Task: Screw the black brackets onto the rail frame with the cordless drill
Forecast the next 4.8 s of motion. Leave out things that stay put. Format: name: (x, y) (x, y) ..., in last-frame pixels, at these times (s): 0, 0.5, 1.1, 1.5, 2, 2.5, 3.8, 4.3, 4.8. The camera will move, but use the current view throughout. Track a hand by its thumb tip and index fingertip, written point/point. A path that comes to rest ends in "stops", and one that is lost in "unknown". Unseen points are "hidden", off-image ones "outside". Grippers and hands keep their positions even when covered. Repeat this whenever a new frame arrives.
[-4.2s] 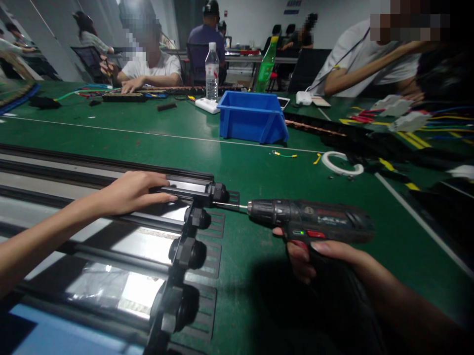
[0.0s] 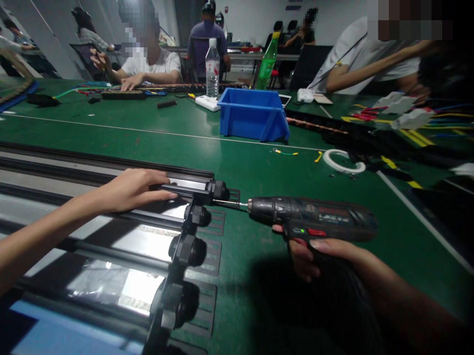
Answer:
black cordless drill: (315, 225) (316, 224) (314, 223) (313, 220) (311, 218) hidden (315, 211) (302, 209) (302, 209)
right hand: (311, 239)/(281, 223) (312, 239)/(281, 223) (315, 236)/(283, 221) (315, 233)/(282, 221) (317, 232)/(282, 221) unknown

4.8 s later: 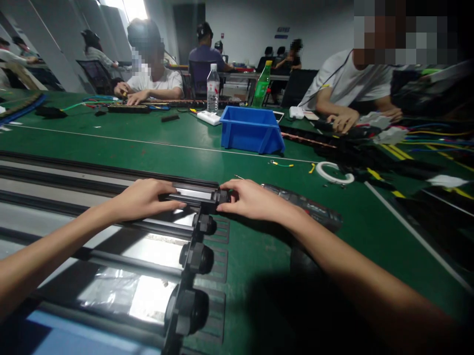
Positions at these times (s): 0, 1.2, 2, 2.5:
right hand: (219, 209)/(218, 196) (214, 209)/(214, 203) (208, 208)/(208, 201) (209, 209)/(211, 200)

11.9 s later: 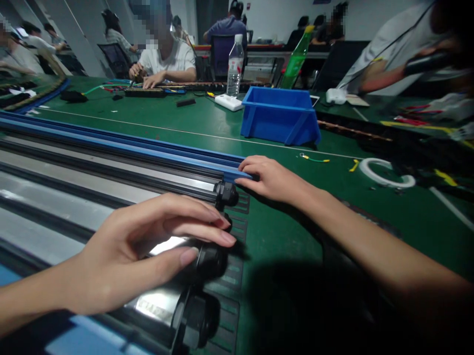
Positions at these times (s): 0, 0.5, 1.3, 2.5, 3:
left hand: (192, 252)/(219, 223) (198, 248)/(216, 219) (195, 247)/(211, 220) (184, 192)/(190, 194) (167, 147)/(166, 148)
right hand: (236, 181)/(240, 182) (236, 181)/(241, 183) (235, 182)/(241, 184) (235, 182)/(240, 184) (245, 169)/(259, 174)

